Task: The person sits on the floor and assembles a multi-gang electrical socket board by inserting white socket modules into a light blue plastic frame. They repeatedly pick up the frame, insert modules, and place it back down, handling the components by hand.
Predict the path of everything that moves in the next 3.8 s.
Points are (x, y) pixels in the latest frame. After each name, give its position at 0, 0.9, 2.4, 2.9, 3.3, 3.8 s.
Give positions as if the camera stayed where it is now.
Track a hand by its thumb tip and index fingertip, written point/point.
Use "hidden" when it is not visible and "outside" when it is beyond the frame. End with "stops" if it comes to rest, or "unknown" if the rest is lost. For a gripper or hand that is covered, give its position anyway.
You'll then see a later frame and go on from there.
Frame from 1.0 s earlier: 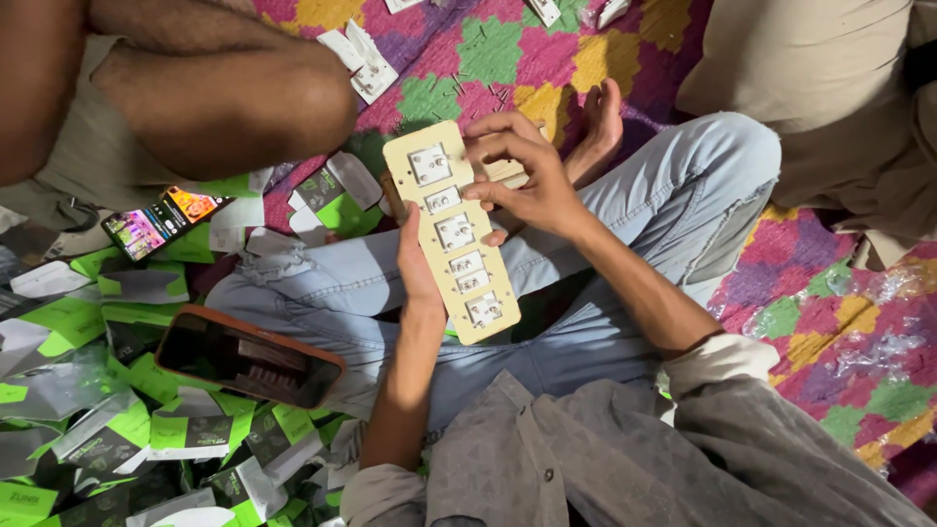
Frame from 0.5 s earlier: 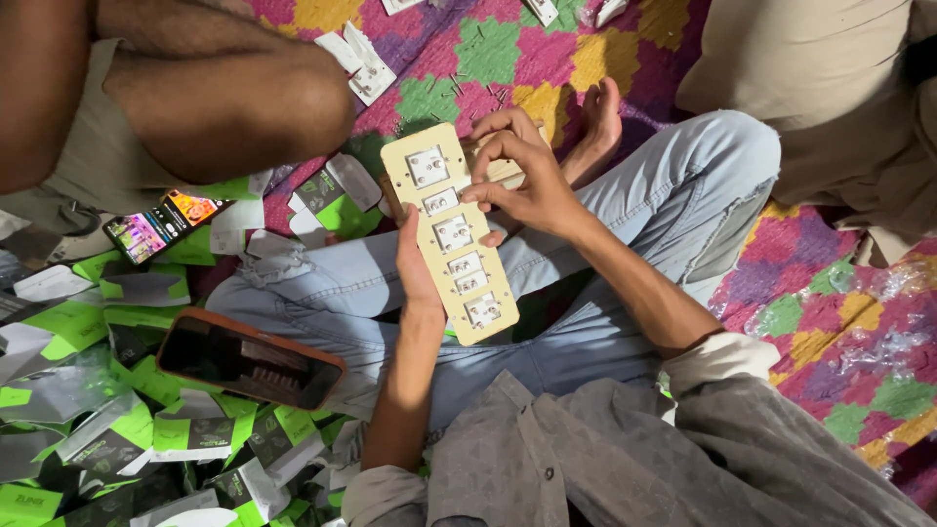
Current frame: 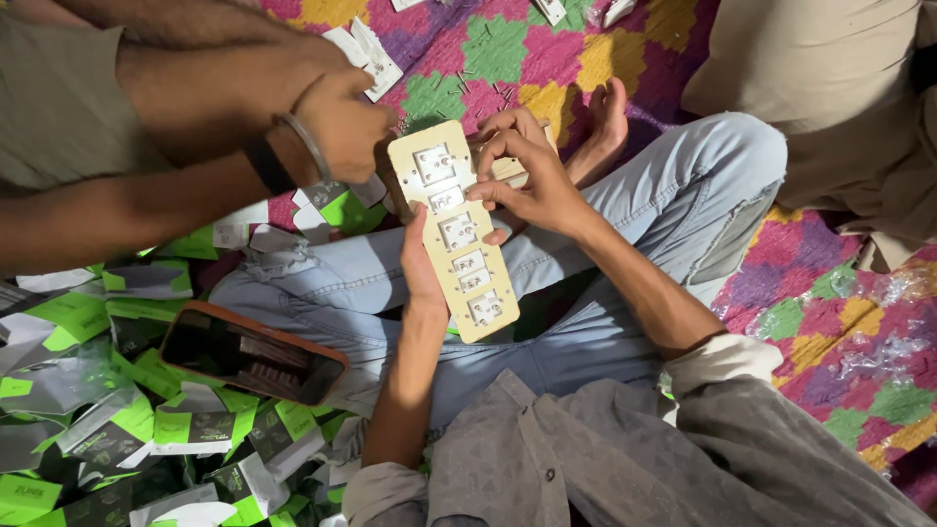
light blue socket board with cream back: (454, 230) (466, 220) (469, 217) (471, 217) (468, 209) (439, 228)
left hand: (416, 207)/(459, 179) (448, 190)/(423, 170) (454, 181)/(429, 167) (456, 183)/(435, 167) (503, 205)/(415, 165) (438, 206)/(387, 161)
right hand: (471, 196)/(473, 161) (502, 98)/(506, 88) (471, 158)/(466, 153) (459, 163)/(460, 150) (472, 151)/(481, 134) (467, 117)/(460, 111)

